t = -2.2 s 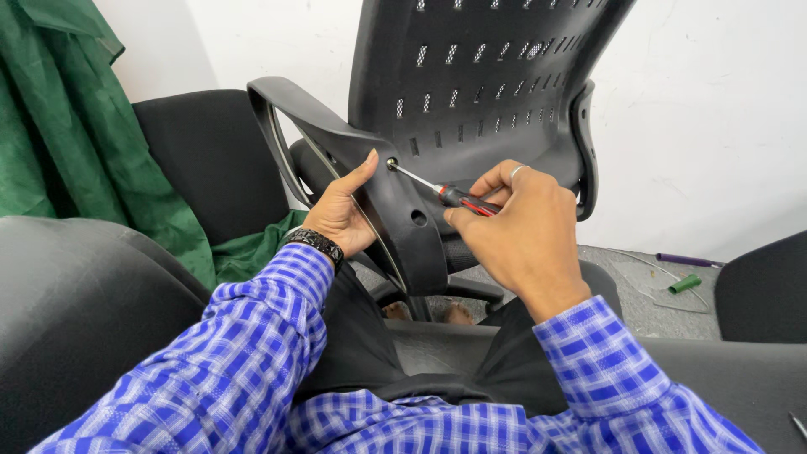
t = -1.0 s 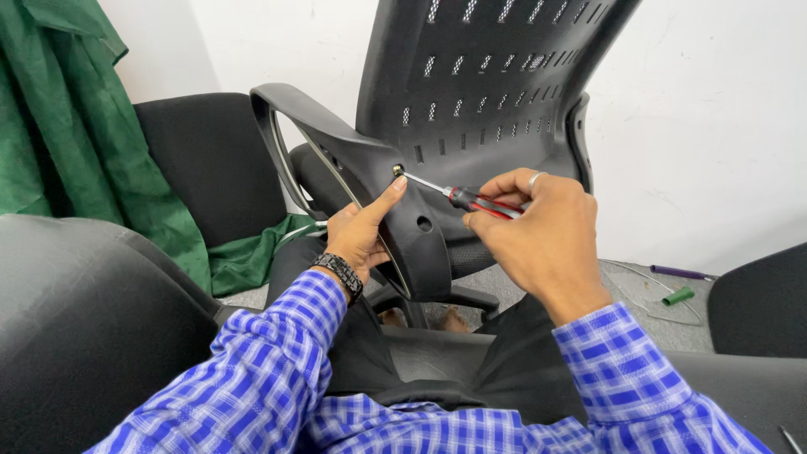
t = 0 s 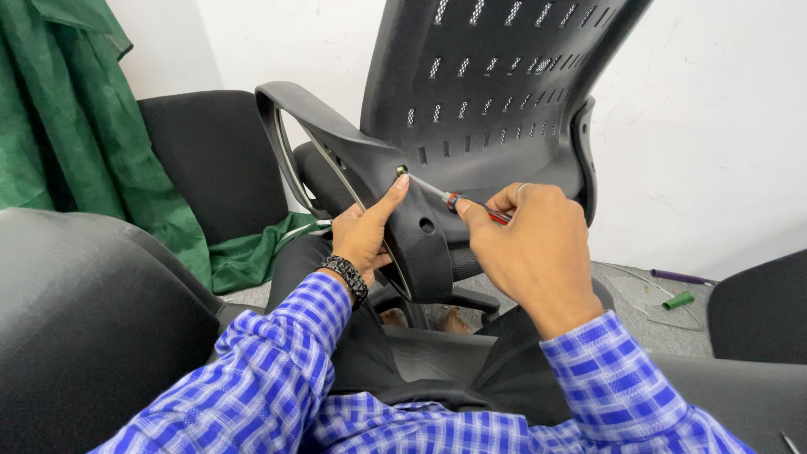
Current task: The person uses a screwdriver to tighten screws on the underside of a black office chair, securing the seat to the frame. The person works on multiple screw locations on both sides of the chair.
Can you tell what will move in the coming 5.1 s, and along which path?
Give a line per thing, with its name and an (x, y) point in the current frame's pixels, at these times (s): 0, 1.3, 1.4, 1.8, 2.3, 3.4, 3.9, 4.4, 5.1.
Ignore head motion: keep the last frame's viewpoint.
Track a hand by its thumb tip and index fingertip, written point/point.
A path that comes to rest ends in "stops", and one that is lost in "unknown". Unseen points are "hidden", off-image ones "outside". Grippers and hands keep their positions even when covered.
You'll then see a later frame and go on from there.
left hand: (403, 180)/(394, 203) (403, 180)/(394, 200) (402, 181)/(392, 200) (403, 181)/(393, 201) (403, 182)/(392, 202) (398, 182)/(394, 210) (393, 181)/(389, 214) (393, 181)/(391, 213) (381, 167)/(373, 185)
right hand: (462, 204)/(493, 223) (458, 228)/(485, 224) (460, 224)/(483, 223) (452, 211)/(482, 246) (460, 216)/(487, 232) (462, 211)/(474, 232) (452, 206)/(462, 232) (458, 218)/(474, 205) (459, 215)/(465, 224)

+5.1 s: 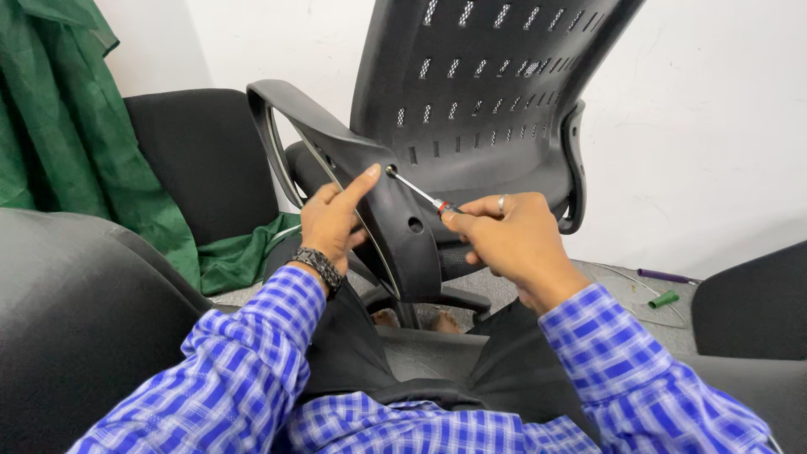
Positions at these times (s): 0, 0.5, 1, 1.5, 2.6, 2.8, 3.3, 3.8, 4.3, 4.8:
left hand: (373, 169)/(364, 187) (352, 134)/(366, 143) (386, 117)/(350, 113) (387, 113)/(348, 117) (405, 109)/(366, 119) (405, 108)/(365, 115) (403, 107)/(362, 119) stops
right hand: (449, 215)/(455, 224) (440, 215)/(457, 220) (444, 209)/(448, 233) (443, 220)/(461, 212) (467, 201)/(460, 228) (465, 222)/(471, 228) (472, 201)/(471, 228) (458, 223)/(469, 213) (462, 233)/(480, 222) (457, 238)/(465, 234)

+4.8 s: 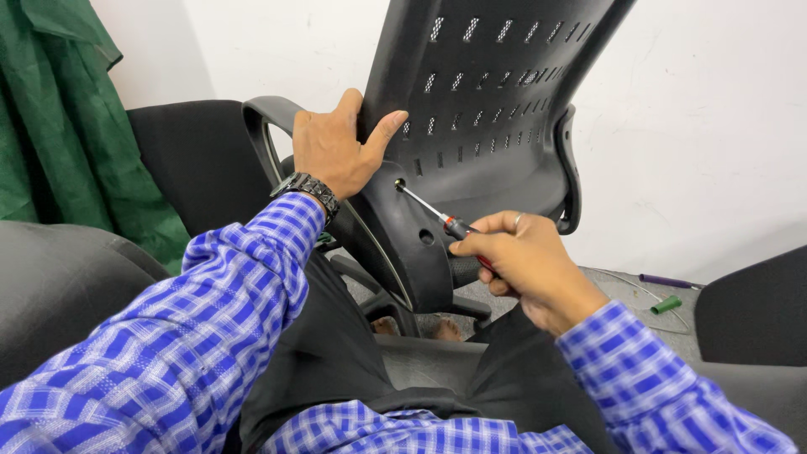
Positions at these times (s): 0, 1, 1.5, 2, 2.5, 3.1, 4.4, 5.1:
right hand: (460, 244)/(467, 241) (458, 233)/(467, 216) (465, 226)/(476, 220) (464, 228)/(470, 210) (471, 227)/(476, 222) (460, 242)/(472, 225) (456, 235)/(474, 217) (460, 231)/(473, 228)

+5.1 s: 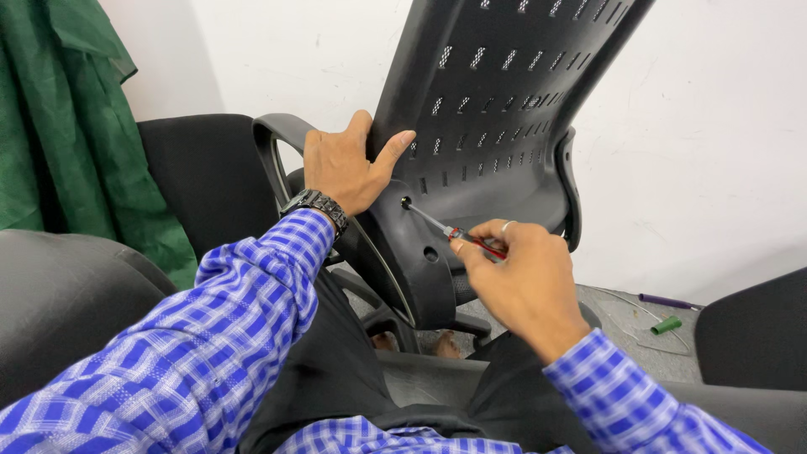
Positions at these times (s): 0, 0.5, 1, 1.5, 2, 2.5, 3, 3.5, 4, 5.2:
right hand: (463, 245)/(476, 243) (473, 230)/(469, 257) (453, 250)/(463, 247) (463, 254)/(475, 233) (472, 235)/(471, 250) (460, 256)/(472, 242) (463, 244)/(478, 231) (472, 225)/(477, 244) (455, 244)/(469, 242) (462, 250)/(467, 257)

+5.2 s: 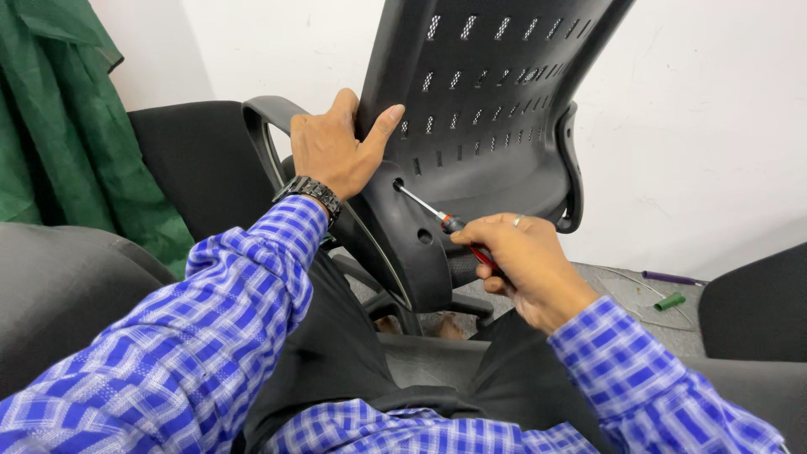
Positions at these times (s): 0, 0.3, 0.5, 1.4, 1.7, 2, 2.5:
right hand: (458, 231)/(464, 238) (451, 225)/(459, 217) (461, 210)/(465, 235) (455, 231)/(464, 230) (447, 234)/(460, 223) (460, 220)/(456, 241) (456, 226)/(464, 245)

